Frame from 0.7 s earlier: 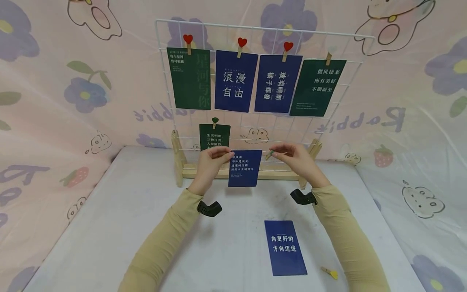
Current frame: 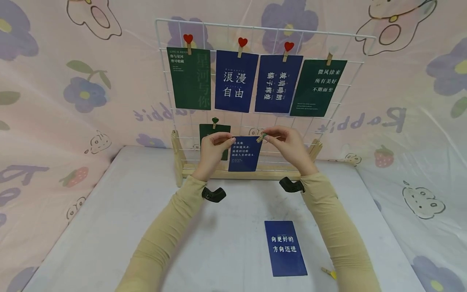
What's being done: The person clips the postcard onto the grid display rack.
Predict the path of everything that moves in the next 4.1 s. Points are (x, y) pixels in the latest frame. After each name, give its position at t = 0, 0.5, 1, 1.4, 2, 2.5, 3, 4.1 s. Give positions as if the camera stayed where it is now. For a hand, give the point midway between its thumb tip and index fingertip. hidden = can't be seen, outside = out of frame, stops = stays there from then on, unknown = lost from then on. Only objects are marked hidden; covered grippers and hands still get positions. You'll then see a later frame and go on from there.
blue postcard with four lines of small text: (244, 154) (246, 148) (246, 146) stops
teal heart clothespin: (261, 138) (257, 129) (255, 126) (252, 126) stops
left hand: (235, 137) (237, 131) (237, 128) (237, 128) (237, 127) (236, 127) (234, 129) (242, 183)
right hand: (267, 134) (264, 125) (261, 123) (258, 122) (255, 122) (254, 122) (262, 126) (291, 179)

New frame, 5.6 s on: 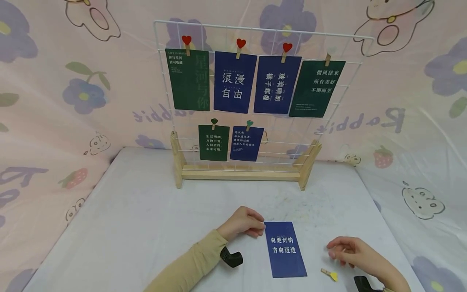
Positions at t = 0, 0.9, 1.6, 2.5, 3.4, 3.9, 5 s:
blue postcard with two lines of large text: (285, 249) (285, 250) (282, 247) (275, 240) (267, 225) (266, 214) (270, 176)
yellow heart clothespin: (331, 275) (330, 275) (328, 268) (326, 251) (316, 213) (306, 190) (295, 153)
left hand: (267, 227) (268, 228) (265, 226) (259, 219) (252, 205) (253, 195) (260, 159)
right hand: (332, 253) (332, 271) (333, 269) (329, 250) (319, 213) (309, 187) (300, 151)

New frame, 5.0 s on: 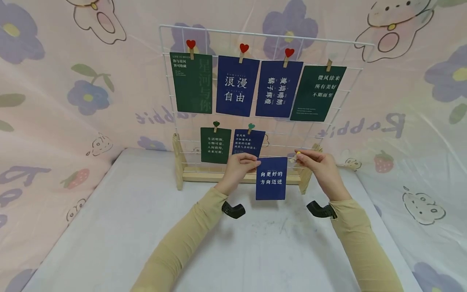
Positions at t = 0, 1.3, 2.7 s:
blue postcard with two lines of large text: (271, 178) (275, 154) (278, 149)
yellow heart clothespin: (296, 157) (291, 134) (285, 132)
left hand: (261, 162) (268, 139) (271, 134)
right hand: (301, 154) (298, 131) (291, 128)

